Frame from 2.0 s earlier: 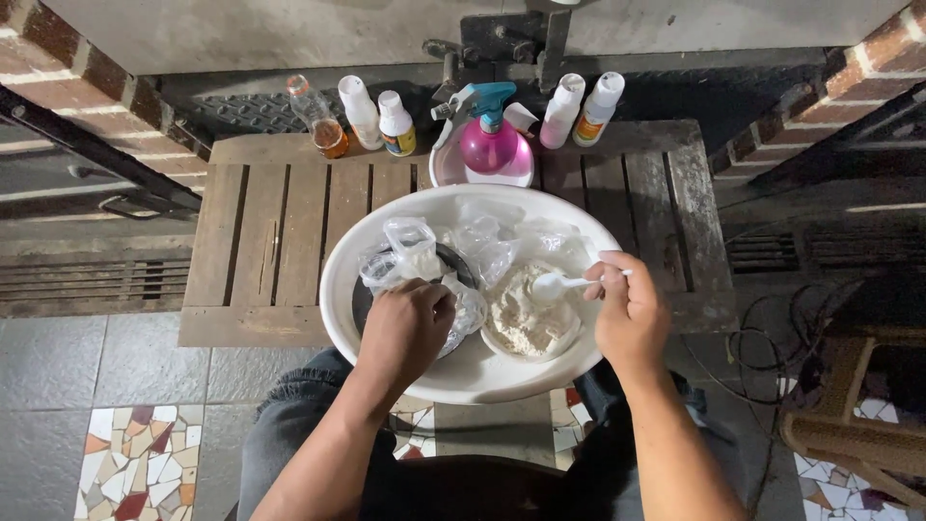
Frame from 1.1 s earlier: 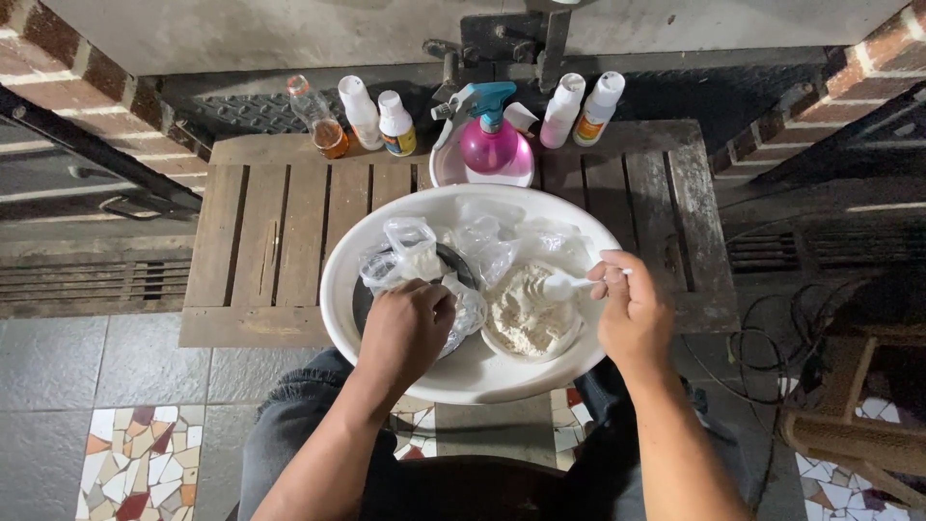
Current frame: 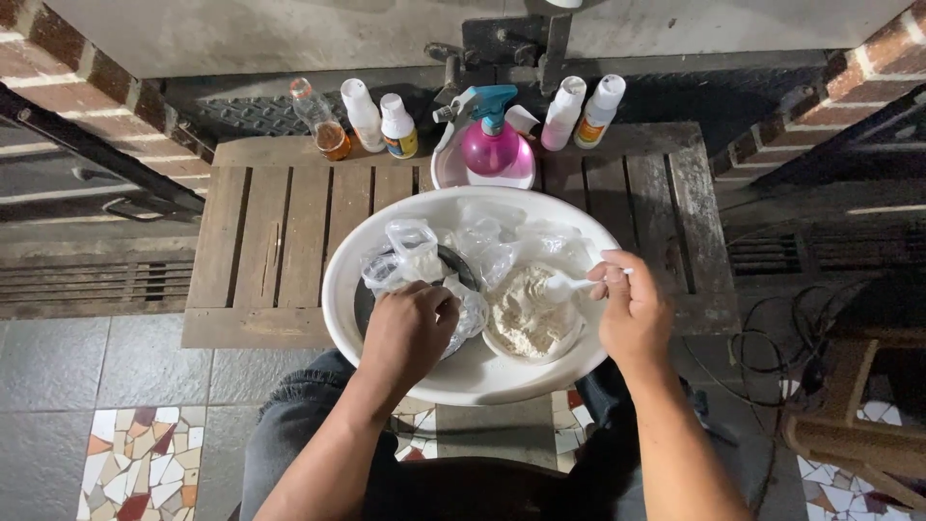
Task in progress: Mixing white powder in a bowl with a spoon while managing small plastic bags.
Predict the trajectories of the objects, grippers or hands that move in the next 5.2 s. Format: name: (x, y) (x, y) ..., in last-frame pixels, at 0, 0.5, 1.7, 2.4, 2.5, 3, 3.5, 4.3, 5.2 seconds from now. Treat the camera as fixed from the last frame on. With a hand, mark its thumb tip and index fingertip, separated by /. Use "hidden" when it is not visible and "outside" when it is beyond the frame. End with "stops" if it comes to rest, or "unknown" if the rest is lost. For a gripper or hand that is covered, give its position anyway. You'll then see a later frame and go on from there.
white plastic spoon: (573, 285) (554, 294) (568, 285) (567, 285) (562, 285) (574, 282) (568, 285) (578, 283) (579, 284)

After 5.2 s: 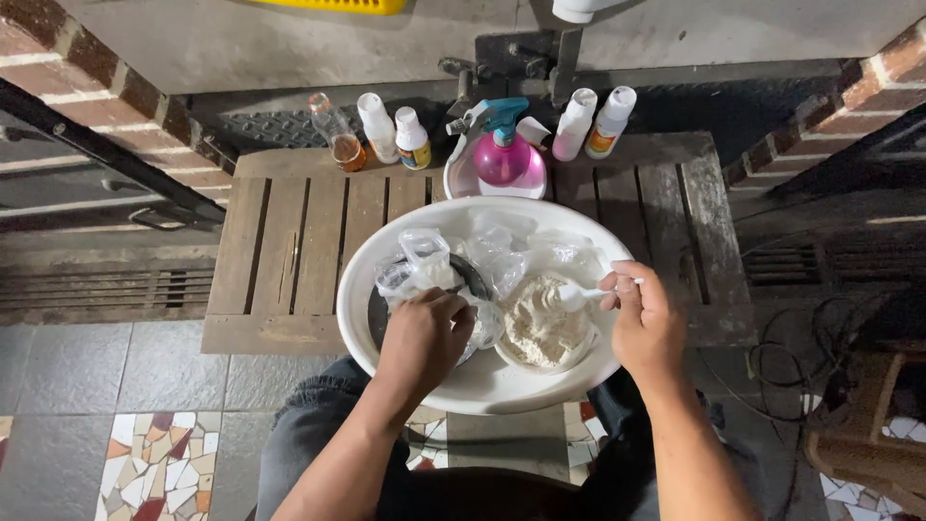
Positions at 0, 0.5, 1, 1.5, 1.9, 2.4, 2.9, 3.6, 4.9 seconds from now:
white plastic spoon: (590, 294) (587, 295) (596, 292) (596, 293) (564, 311) (592, 293) (578, 295) (598, 288) (599, 290)
left hand: (463, 314)/(465, 316) (456, 296)/(450, 301) (462, 314)/(457, 309) (461, 320)/(464, 322) stops
right hand: (630, 277)/(613, 270) (622, 279)/(607, 273) (644, 275)/(627, 265) (643, 274)/(626, 265) (627, 297)/(612, 278) (645, 280)/(624, 279) (615, 282)/(601, 275) (644, 277)/(626, 269) (647, 276)/(628, 267)

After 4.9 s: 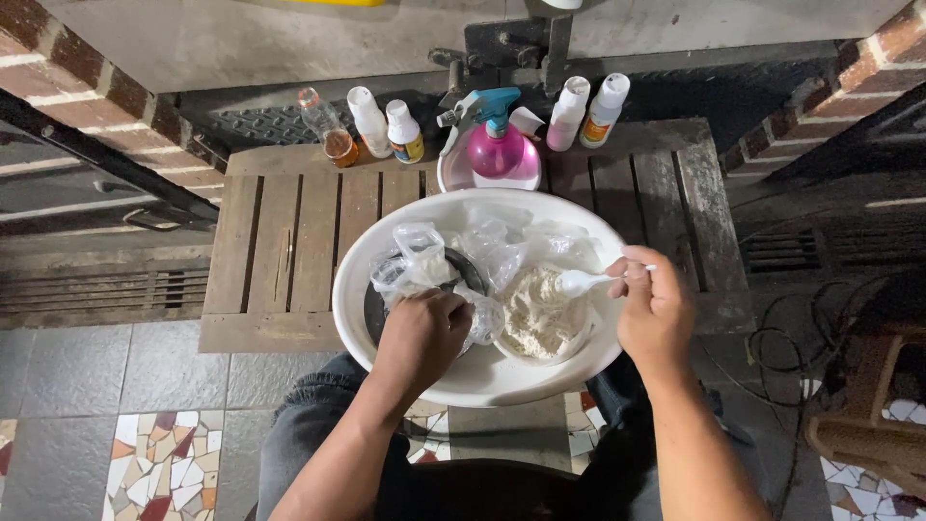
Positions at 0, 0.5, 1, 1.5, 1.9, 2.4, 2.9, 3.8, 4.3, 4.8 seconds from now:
white plastic spoon: (595, 279) (546, 308) (584, 281) (574, 283) (574, 284) (575, 285) (568, 284) (574, 284) (562, 287) (574, 281)
small clear plastic bag: (482, 316) (478, 313) (481, 313) (460, 315) (467, 316) stops
left hand: (460, 316)/(462, 318) (460, 315)/(462, 317) (460, 313)/(459, 317) (440, 306)/(439, 309) (452, 312)/(452, 311) (464, 309)/(450, 305) (457, 310)/(455, 315) (439, 292)/(441, 299) (440, 289)/(440, 295) (456, 295)/(447, 296)
right hand: (642, 263)/(623, 255) (607, 297)/(589, 280) (633, 267)/(618, 261) (611, 269)/(596, 263) (614, 269)/(598, 264) (615, 273)/(598, 266) (612, 269)/(593, 265) (612, 273)/(594, 268) (592, 274)/(581, 267) (618, 269)/(599, 265)

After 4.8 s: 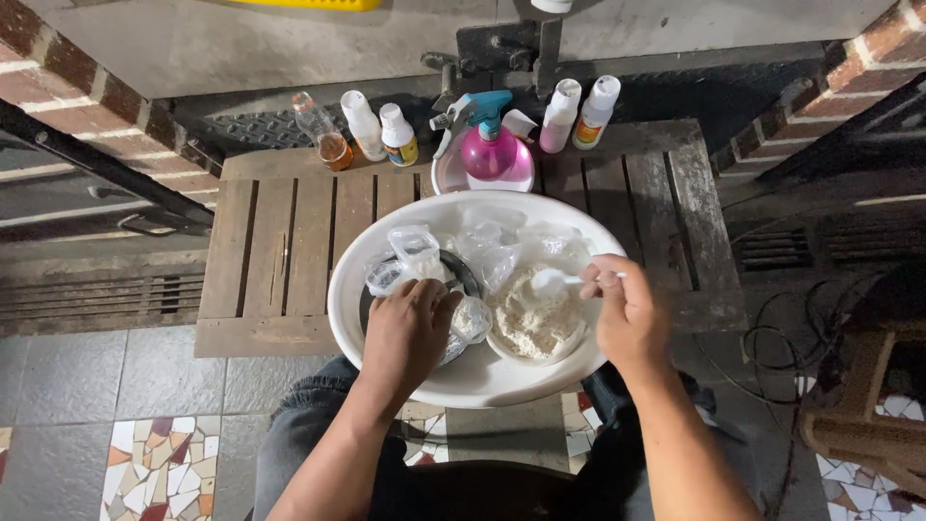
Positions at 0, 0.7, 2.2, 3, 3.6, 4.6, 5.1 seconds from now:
white plastic spoon: (567, 281) (574, 280) (587, 283) (572, 283) (570, 283) (574, 281) (582, 280)
left hand: (451, 297)/(442, 297) (459, 303)/(447, 303) (446, 314)/(451, 314) (451, 315)/(453, 319) (463, 317)/(458, 313) stops
right hand: (610, 269)/(592, 265) (612, 269)/(594, 265) (643, 265)/(627, 255) (617, 270)/(601, 265) (611, 274)/(592, 268) (613, 269)/(593, 266) (629, 264)/(610, 256)

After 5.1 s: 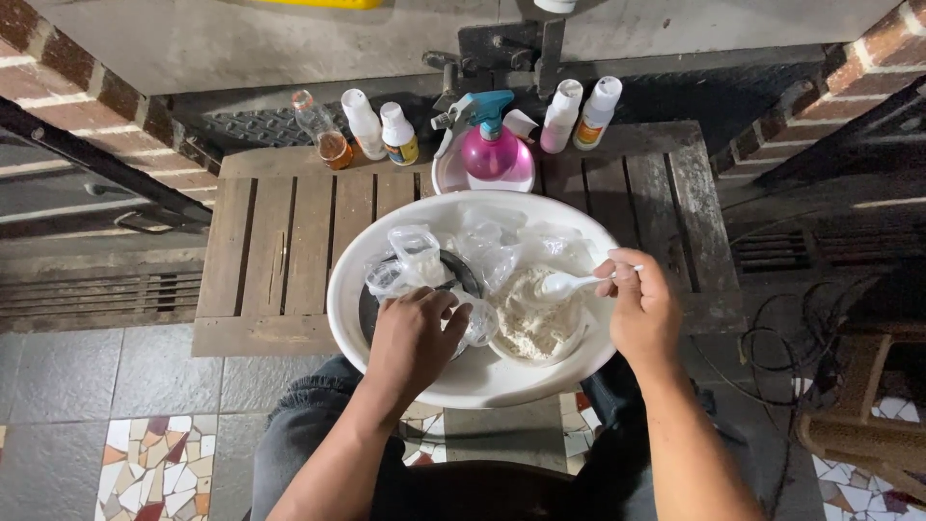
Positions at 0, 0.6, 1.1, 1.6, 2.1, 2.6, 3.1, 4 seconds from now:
white plastic spoon: (582, 281) (585, 284) (506, 321) (567, 282) (573, 284) (573, 283) (567, 286) (501, 317)
left hand: (462, 312)/(454, 308) (453, 308)/(452, 308) (449, 319)/(448, 323) (439, 305)/(444, 301) (470, 313)/(457, 302) (436, 294)/(441, 293) (457, 300)/(452, 304) (458, 315)/(460, 309)
right hand: (629, 265)/(610, 257) (638, 263)/(619, 256) (532, 328)/(514, 321) (606, 272)/(591, 266) (613, 273)/(597, 264) (615, 270)/(597, 264) (606, 275)/(587, 267) (526, 333)/(508, 320)

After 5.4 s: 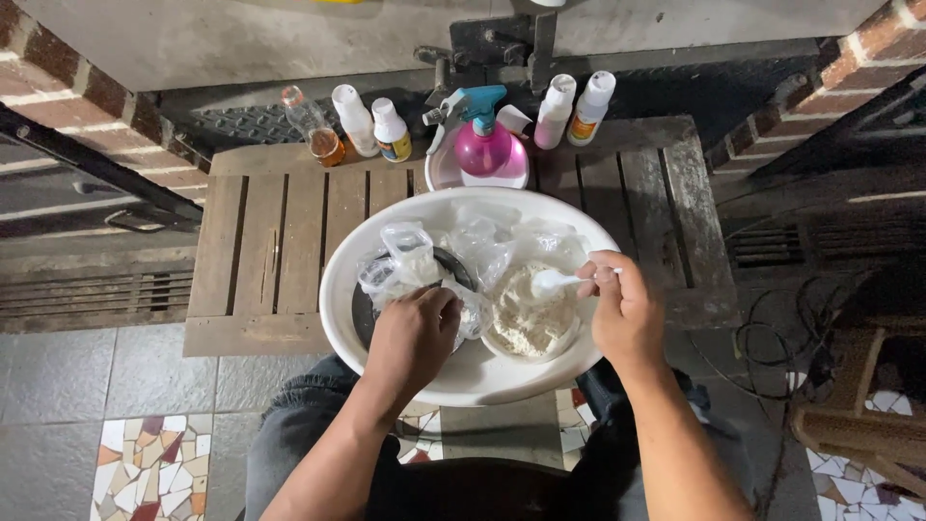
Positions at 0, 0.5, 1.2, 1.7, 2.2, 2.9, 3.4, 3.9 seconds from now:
white plastic spoon: (566, 281) (579, 276) (569, 278) (581, 278) (500, 317) (567, 280) (576, 281) (582, 278)
right hand: (608, 267)/(591, 261) (622, 264)/(605, 256) (610, 265)/(593, 258) (628, 258)/(612, 252) (521, 322)/(508, 325) (614, 266)/(597, 261) (616, 267)/(596, 261) (625, 263)/(606, 254)

